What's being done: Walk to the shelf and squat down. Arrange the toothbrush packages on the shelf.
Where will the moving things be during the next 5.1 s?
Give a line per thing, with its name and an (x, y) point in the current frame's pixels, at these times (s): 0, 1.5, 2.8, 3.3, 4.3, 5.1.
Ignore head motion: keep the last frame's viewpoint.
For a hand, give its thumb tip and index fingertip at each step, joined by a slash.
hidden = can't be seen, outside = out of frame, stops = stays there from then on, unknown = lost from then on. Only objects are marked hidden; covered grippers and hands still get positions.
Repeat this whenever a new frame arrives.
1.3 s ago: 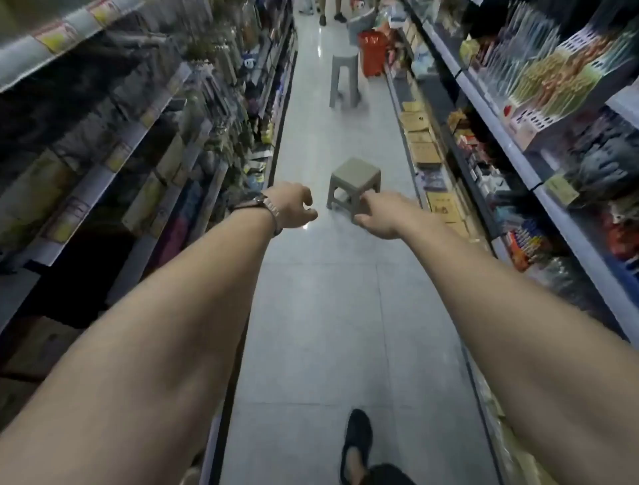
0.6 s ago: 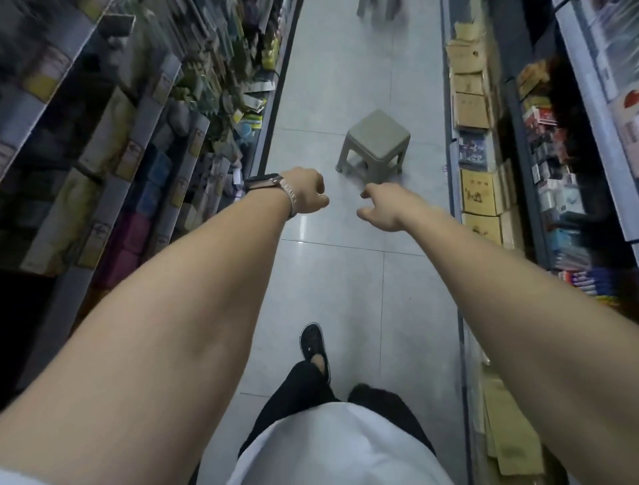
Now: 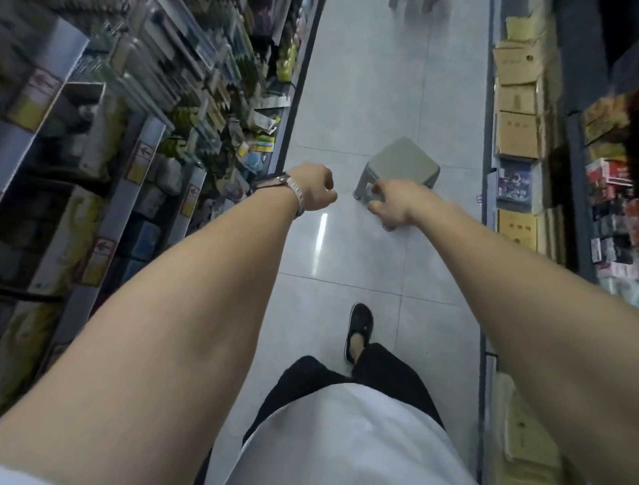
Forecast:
left hand: (334, 191)/(327, 187) outside (274, 21)/(274, 31) (289, 117)/(287, 123) (265, 70)/(254, 73) (212, 43)/(185, 40)
right hand: (374, 203)/(377, 190) outside/(323, 0) (283, 22)/(284, 28) (292, 114)/(290, 116) (272, 61)/(261, 58) (211, 32)/(197, 24)

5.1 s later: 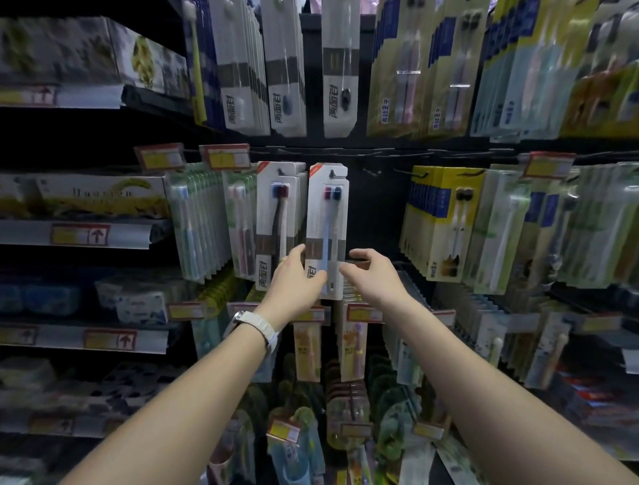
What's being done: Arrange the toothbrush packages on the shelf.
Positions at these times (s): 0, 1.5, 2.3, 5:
white pack of blue and grey toothbrushes: (326, 231) (372, 240) (377, 235) (361, 204)
left hand: (323, 269)/(301, 239) (354, 259)/(367, 254) (363, 251)/(372, 247) (388, 209)/(381, 211)
right hand: (340, 261)/(350, 249) (390, 270)/(378, 267) (395, 259)/(388, 253) (384, 224)/(381, 220)

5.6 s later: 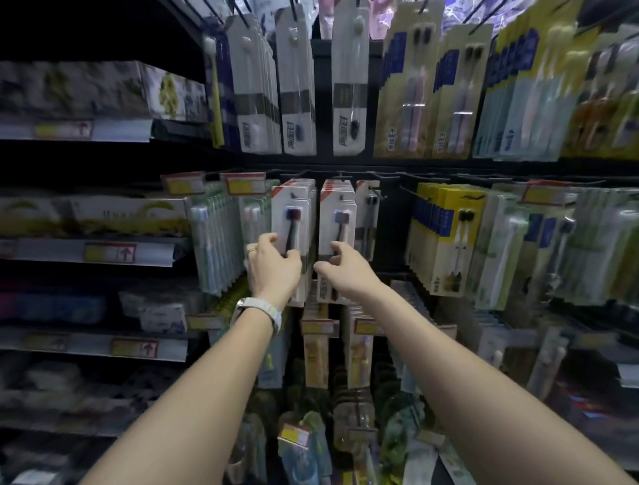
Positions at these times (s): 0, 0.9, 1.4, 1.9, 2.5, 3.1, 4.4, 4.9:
white pack of black and white toothbrushes: (291, 242) (288, 251) (296, 251) (414, 265) (431, 259) (417, 249) (397, 219) (396, 217)
left hand: (290, 249)/(276, 236) (271, 255)/(270, 252) (274, 251)/(280, 251) (399, 265)/(400, 264) (416, 261)/(419, 258) (403, 252)/(404, 250) (408, 212)/(402, 199) (411, 216)/(403, 201)
right hand: (317, 261)/(332, 238) (299, 263)/(304, 256) (314, 255)/(308, 255) (430, 272)/(421, 274) (447, 262)/(439, 262) (418, 258)/(425, 237) unknown

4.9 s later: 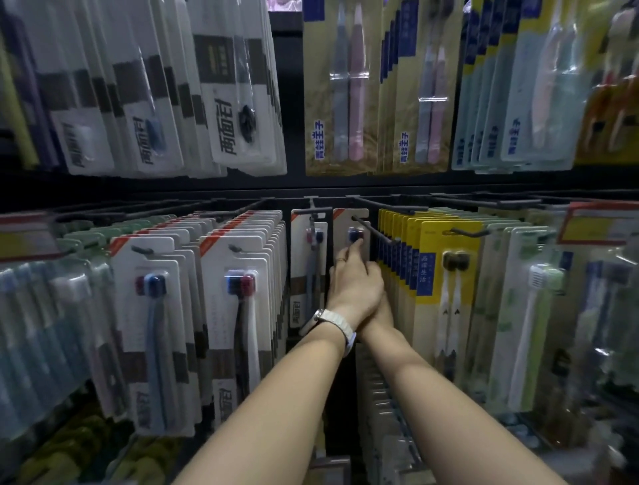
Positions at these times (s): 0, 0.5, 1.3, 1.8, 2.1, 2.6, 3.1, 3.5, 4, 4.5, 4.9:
white pack of black and white toothbrushes: (241, 329) (241, 329) (241, 329) (234, 334) (238, 354) (219, 375) (376, 388) (411, 342) (414, 352) (388, 337) (367, 300)
left hand: (373, 259)/(360, 236) (326, 335)/(334, 324) (190, 363)/(192, 321) (209, 355)/(196, 310) (196, 356)/(200, 324) (178, 366)/(195, 352) (340, 382)/(354, 360) (384, 341)/(393, 327) (386, 346)/(390, 330) (363, 334)/(371, 320) (344, 292)/(350, 301)

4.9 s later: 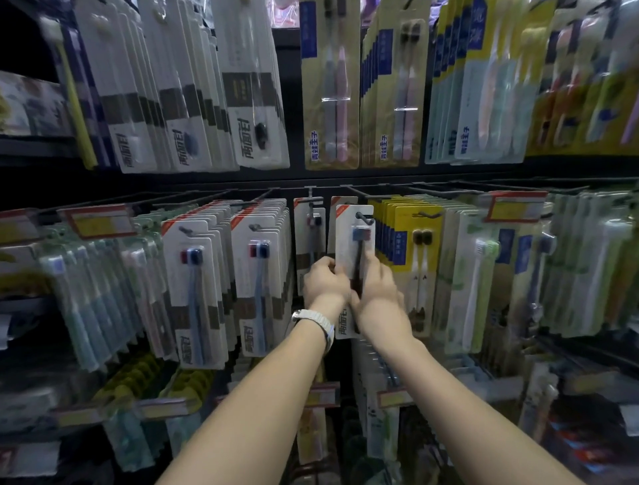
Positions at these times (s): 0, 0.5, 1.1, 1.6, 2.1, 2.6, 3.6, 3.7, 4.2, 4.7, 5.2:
white pack of black and white toothbrushes: (354, 270) (348, 246) (345, 240) stops
white pack of blue and grey toothbrushes: (195, 294) (195, 294) (195, 294) (195, 294) (195, 294) (190, 294) (184, 317) (195, 324) (303, 322) (319, 304) (319, 306)
left hand: (337, 264)/(342, 271) (337, 245)/(339, 252) (327, 247)/(328, 245) (336, 260)/(343, 261) (219, 284)/(223, 275) (176, 303)/(158, 283) (150, 309)/(158, 297) (162, 314)/(169, 302) (273, 298)/(278, 297) (291, 293)/(297, 292) (288, 285)/(296, 288)
right hand: (356, 289)/(369, 247) (346, 277)/(349, 241) (338, 264)/(343, 237) (337, 278)/(341, 258) (266, 301)/(281, 279) (195, 310)/(222, 280) (214, 299)/(199, 308) (217, 302)/(207, 313) (328, 293)/(321, 291) (342, 280)/(335, 280) (344, 277)/(335, 276)

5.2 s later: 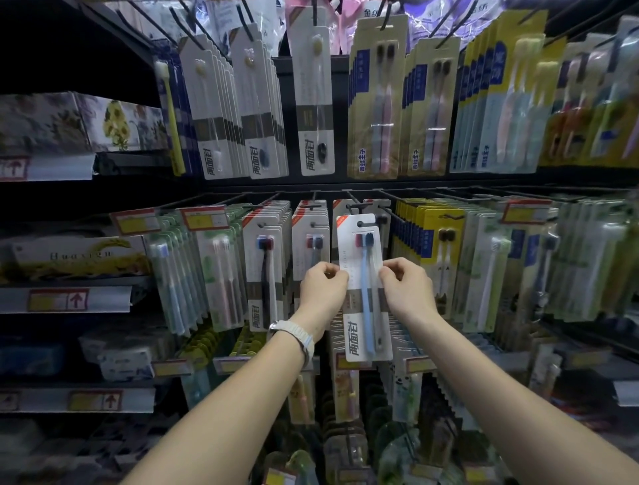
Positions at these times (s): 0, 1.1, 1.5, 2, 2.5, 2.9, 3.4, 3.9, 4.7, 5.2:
white pack of blue and grey toothbrushes: (364, 287) (355, 262) (349, 244) (346, 237) stops
white pack of blue and grey toothbrushes: (310, 260) (310, 260) (310, 260) (310, 260) (310, 260) (310, 260) (310, 260) (319, 285) (398, 290) (414, 284)
left hand: (341, 270)/(347, 273) (364, 250)/(346, 232) (360, 236)/(352, 229) (358, 228)/(346, 224) (364, 237)/(357, 231) (320, 268)/(323, 263) (303, 282)/(289, 258) (294, 275)/(300, 269) (374, 275)/(382, 281) (390, 267)/(400, 267)
right hand: (384, 265)/(378, 264) (363, 251)/(364, 233) (353, 236)/(348, 233) (355, 223)/(348, 231) (360, 249)/(358, 242) (341, 269)/(346, 251) (320, 282)/(333, 258) (335, 276)/(328, 271) (414, 282)/(400, 283) (429, 273)/(416, 276)

